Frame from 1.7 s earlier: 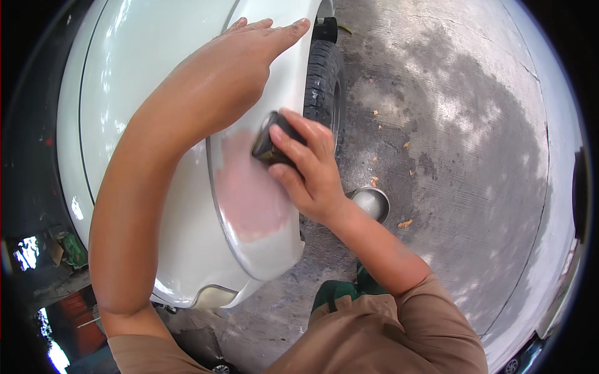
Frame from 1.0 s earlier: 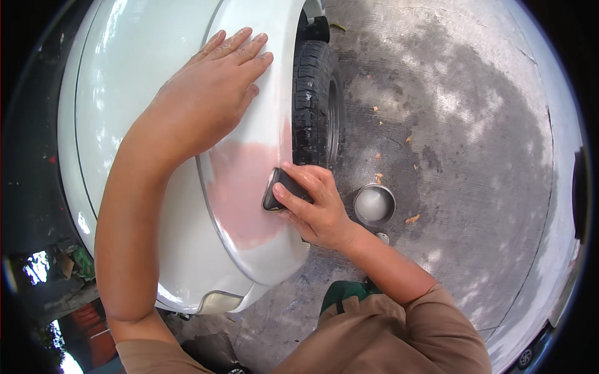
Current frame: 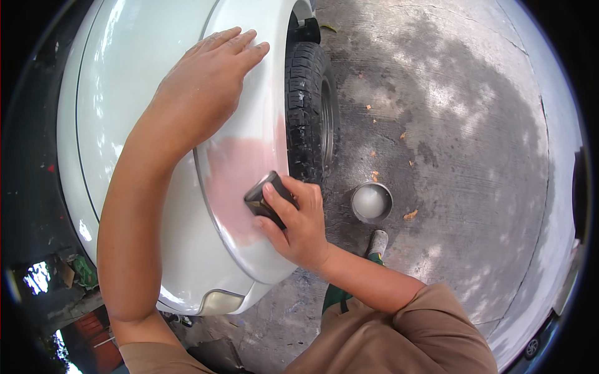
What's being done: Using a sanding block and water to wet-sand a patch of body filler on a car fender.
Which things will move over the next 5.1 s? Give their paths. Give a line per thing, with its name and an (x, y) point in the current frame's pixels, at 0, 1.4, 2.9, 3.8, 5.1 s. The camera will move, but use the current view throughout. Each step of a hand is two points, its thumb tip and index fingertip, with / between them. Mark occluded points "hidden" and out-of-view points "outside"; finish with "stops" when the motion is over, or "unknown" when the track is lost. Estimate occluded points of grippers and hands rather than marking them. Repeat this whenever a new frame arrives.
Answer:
black sanding block wrapped in sandpaper: (271, 199) (421, 240) (403, 212) (427, 204) (367, 234)
left hand: (236, 64)/(257, 42) (305, 245)/(297, 212) (394, 200)/(390, 200) (398, 205)/(394, 206) (345, 238)/(349, 225)
right hand: (260, 220)/(265, 188) (417, 234)/(426, 223) (414, 197)/(407, 199) (444, 187)/(432, 197) (380, 209)/(366, 201)

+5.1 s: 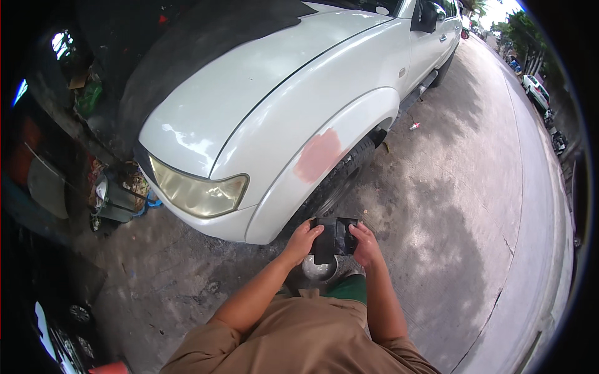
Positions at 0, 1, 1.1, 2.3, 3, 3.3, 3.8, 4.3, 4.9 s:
black sanding block wrapped in sandpaper: (333, 237) (318, 154) (323, 147) (347, 129) (323, 158) (332, 144) (328, 146) (328, 150) (319, 159)
left hand: (323, 227)/(329, 225) (314, 117)/(326, 92) (315, 116)/(326, 92) (320, 114)/(330, 92) stops
right hand: (350, 228)/(344, 222) (316, 164)/(316, 143) (320, 160)/(321, 138) (330, 142)/(337, 127) (322, 160)/(324, 146) (326, 143)/(334, 131) (323, 140)/(337, 128) (314, 165)/(319, 150) (304, 176)/(305, 161)

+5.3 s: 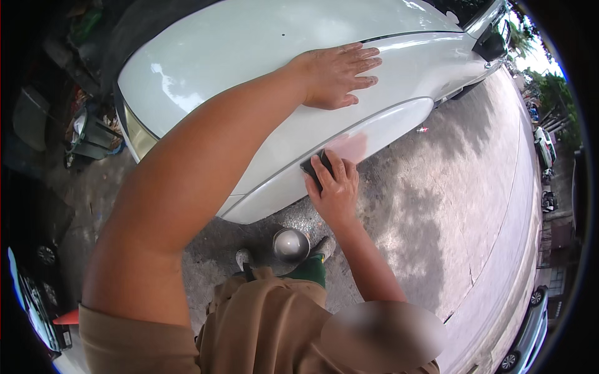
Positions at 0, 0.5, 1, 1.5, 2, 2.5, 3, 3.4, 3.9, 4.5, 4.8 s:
black sanding block wrapped in sandpaper: (319, 168) (341, 157) (304, 183) (347, 265) (294, 274) (270, 260) (295, 251) (329, 256) (329, 170) (337, 154) (358, 156)
right hand: (315, 172)/(320, 155) (322, 166)/(332, 151) (296, 194)/(306, 176) (338, 267)/(356, 259) (306, 266)/(300, 270) (277, 248)/(274, 251) (301, 249)/(296, 249) (335, 251)/(331, 254) (312, 171)/(338, 167) (322, 159)/(346, 155) (342, 159)/(362, 152)

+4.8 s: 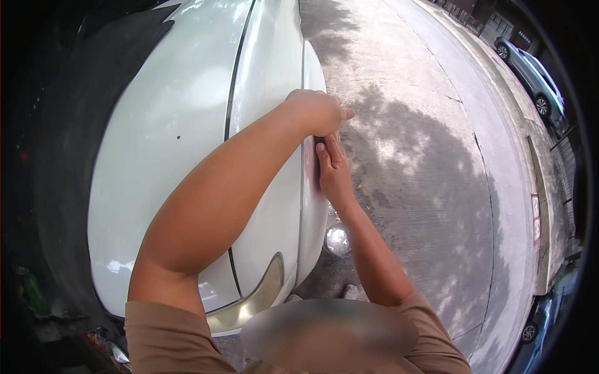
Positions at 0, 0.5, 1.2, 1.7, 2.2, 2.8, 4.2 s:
black sanding block wrapped in sandpaper: (321, 144) (303, 196) (318, 143) (294, 175) (302, 187) (321, 133) (301, 191)
left hand: (349, 115)/(326, 117) (352, 112)/(323, 114) (354, 116)/(328, 105) (353, 111)/(326, 98) (358, 118)/(332, 96) (351, 117)/(327, 94) (335, 121)/(333, 110)
right hand: (315, 160)/(319, 138) (300, 212)/(302, 186) (310, 163)/(311, 138) (295, 193)/(297, 166) (304, 196)/(305, 172) (316, 149)/(319, 129) (299, 199)/(306, 175)

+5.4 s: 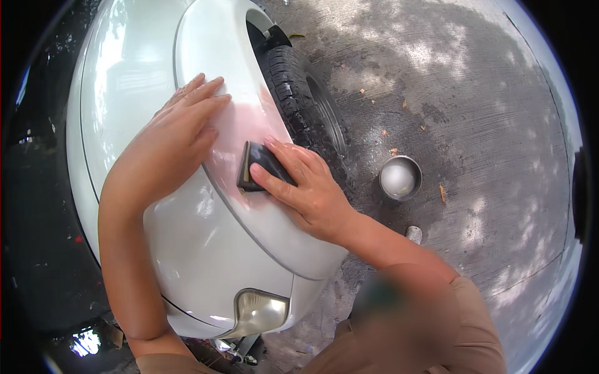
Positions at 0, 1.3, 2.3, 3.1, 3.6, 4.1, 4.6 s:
black sanding block wrapped in sandpaper: (265, 167) (317, 208) (225, 156) (214, 95) (203, 98) (213, 157) (201, 134)
left hand: (205, 126)/(222, 94) (195, 132)/(227, 90) (216, 104)/(225, 80) (175, 43)/(181, 39) (151, 29)/(161, 26) (154, 37)/(157, 38) (159, 16)/(171, 11)
right hand: (284, 196)/(261, 174) (316, 212)/(297, 203) (259, 192)/(224, 170) (231, 125)/(201, 97) (219, 133)/(186, 108) (232, 172)/(194, 152) (223, 143)/(187, 128)

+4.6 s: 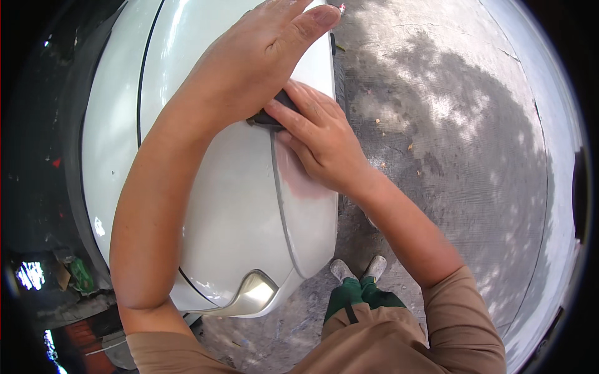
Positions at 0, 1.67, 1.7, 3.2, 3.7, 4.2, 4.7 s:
black sanding block wrapped in sandpaper: (272, 111) (282, 140) (286, 160) (483, 213) (480, 220) (473, 220) (470, 214)
left hand: (347, 6)/outside (313, 28)/outside (310, 32)/outside (336, 162)/(310, 119) (333, 215)/(317, 182) (330, 119)/(304, 79) (336, 151)/(310, 110)
right hand: (285, 128)/(265, 100) (290, 143)/(278, 110) (293, 161)/(281, 131) (482, 218)/(485, 206) (479, 222)/(480, 209) (473, 224)/(475, 211) (469, 209)/(470, 196)

